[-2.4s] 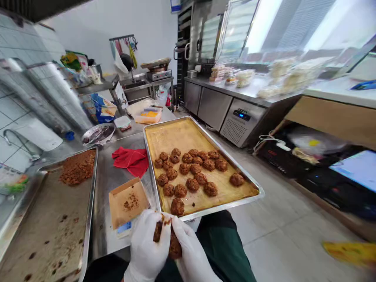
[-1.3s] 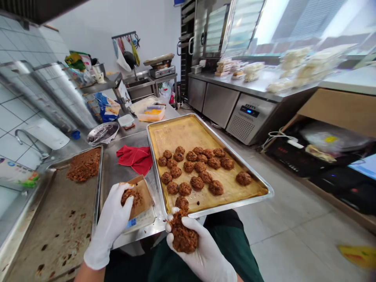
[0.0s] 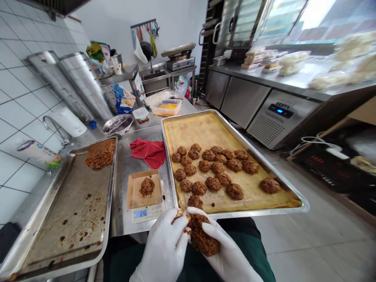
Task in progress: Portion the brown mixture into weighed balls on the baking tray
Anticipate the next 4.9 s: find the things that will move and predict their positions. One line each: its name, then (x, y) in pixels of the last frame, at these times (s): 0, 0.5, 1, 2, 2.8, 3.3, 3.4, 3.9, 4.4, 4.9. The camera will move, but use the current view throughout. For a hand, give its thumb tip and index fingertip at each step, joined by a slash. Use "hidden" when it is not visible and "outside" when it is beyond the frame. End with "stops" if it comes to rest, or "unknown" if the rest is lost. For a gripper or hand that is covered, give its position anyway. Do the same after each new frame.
large lump of brown mixture: (203, 236) (208, 219) (208, 219) (209, 219) (209, 219) (210, 226) (211, 227) (208, 228) (207, 234) (212, 230)
left hand: (182, 231)/(190, 219) (148, 189)/(150, 183) (144, 188)/(150, 184) (143, 188)/(148, 186) (138, 181)/(144, 174) (202, 220)/(210, 213) (201, 220)/(210, 210) (190, 221)/(199, 211) (193, 226)/(202, 225) (158, 198)/(156, 187)
right hand: (202, 223)/(192, 209) (209, 205)/(198, 195) (209, 206)/(200, 195) (210, 206)/(200, 196) (211, 206)/(200, 196) (208, 207)/(199, 196) (207, 209)/(200, 198) (202, 213)/(197, 200) (199, 222)/(193, 211) (207, 218)/(200, 210)

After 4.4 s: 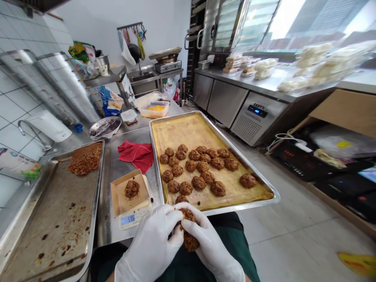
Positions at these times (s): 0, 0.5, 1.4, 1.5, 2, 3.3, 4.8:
large lump of brown mixture: (189, 232) (193, 228) (191, 219) (186, 220) (187, 228) (197, 223) (196, 217)
brown mixture ball: (132, 189) (132, 189) (132, 189) (132, 189) (132, 189) (122, 186) (114, 199)
left hand: (176, 225)/(184, 224) (142, 200)/(141, 189) (115, 190)/(115, 184) (137, 203)/(140, 201) (172, 225)/(180, 220) (126, 173)/(132, 177) (125, 193)/(121, 183)
right hand: (181, 221)/(176, 210) (189, 217)/(183, 209) (193, 206)/(183, 196) (187, 208)/(179, 197) (179, 223)/(174, 209) (195, 207)/(188, 199) (193, 200)/(187, 194)

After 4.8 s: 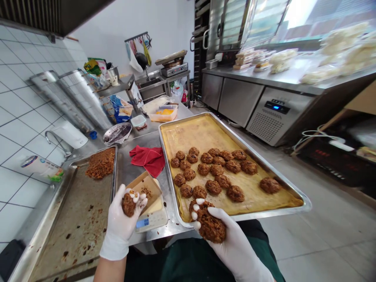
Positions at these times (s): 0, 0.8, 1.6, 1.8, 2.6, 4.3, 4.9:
large lump of brown mixture: (211, 225) (212, 225) (234, 241) (237, 247) (209, 227) (182, 243) (182, 256)
brown mixture ball: (129, 204) (138, 206) (174, 199) (216, 183) (248, 183) stops
left hand: (139, 198)/(134, 188) (138, 192)/(145, 195) (191, 180)/(189, 193) (234, 170)/(229, 171) (143, 218)/(147, 208) (181, 232)/(179, 218) (173, 216)/(168, 227)
right hand: (208, 206)/(201, 200) (210, 208)/(200, 201) (233, 223)/(220, 214) (234, 225)/(221, 217) (215, 209)/(199, 202) (192, 221)/(181, 216) (175, 229)/(169, 231)

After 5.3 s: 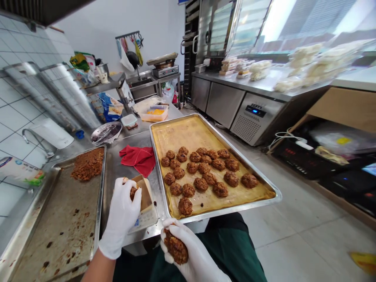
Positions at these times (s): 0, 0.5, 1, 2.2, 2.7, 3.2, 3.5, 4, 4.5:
large lump of brown mixture: (176, 246) (179, 239) (179, 240) (189, 234) (182, 229) (184, 236) (188, 234) (184, 238) (185, 240)
left hand: (138, 188)/(138, 191) (124, 196)/(125, 192) (173, 239)/(183, 233) (138, 195)/(141, 196) (161, 212)/(167, 208) (173, 231)/(184, 224) (131, 193)/(136, 189) (172, 233)/(182, 223) (168, 238)/(177, 236)
right hand: (171, 226)/(166, 227) (180, 218)/(170, 223) (172, 226)/(169, 223) (188, 213)/(178, 212) (178, 223)/(175, 211) (178, 222)/(173, 214) (181, 217)/(178, 218) (179, 223)/(173, 209) (176, 230)/(177, 229)

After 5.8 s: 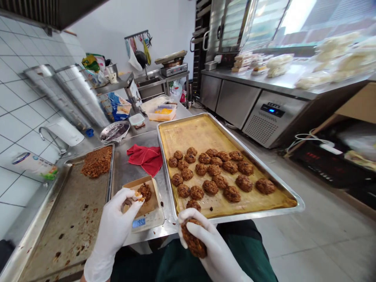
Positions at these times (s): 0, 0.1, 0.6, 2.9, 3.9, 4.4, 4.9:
large lump of brown mixture: (194, 238) (186, 238) (179, 233) (162, 248) (170, 267) (172, 270) hidden
brown mixture ball: (145, 192) (145, 192) (145, 192) (128, 207) (107, 231) (127, 237) hidden
left hand: (140, 200)/(139, 198) (147, 207)/(146, 206) (159, 226)/(162, 229) (134, 199)/(134, 192) (118, 221)/(115, 212) (134, 223)/(134, 220) unknown
right hand: (187, 221)/(184, 221) (176, 223)/(174, 218) (166, 223)/(165, 225) (152, 228)/(150, 228) (164, 236)/(159, 243) (166, 244)/(160, 248) unknown

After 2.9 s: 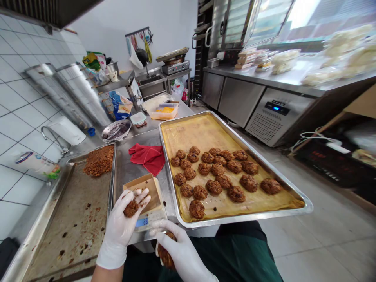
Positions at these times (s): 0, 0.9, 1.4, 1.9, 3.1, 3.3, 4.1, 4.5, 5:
large lump of brown mixture: (166, 250) (175, 269) (176, 272) hidden (172, 259) (160, 258) (169, 251) (179, 259) (185, 245)
brown mixture ball: (130, 208) (111, 232) (130, 238) hidden (229, 206) stops
small portion of brown mixture: hidden hidden hidden hidden hidden hidden hidden (152, 238) (148, 198)
left hand: (137, 200)/(136, 192) (121, 222)/(118, 212) (137, 225)/(137, 221) unknown
right hand: (155, 230)/(153, 229) (168, 238)/(162, 244) (170, 245)/(164, 249) unknown

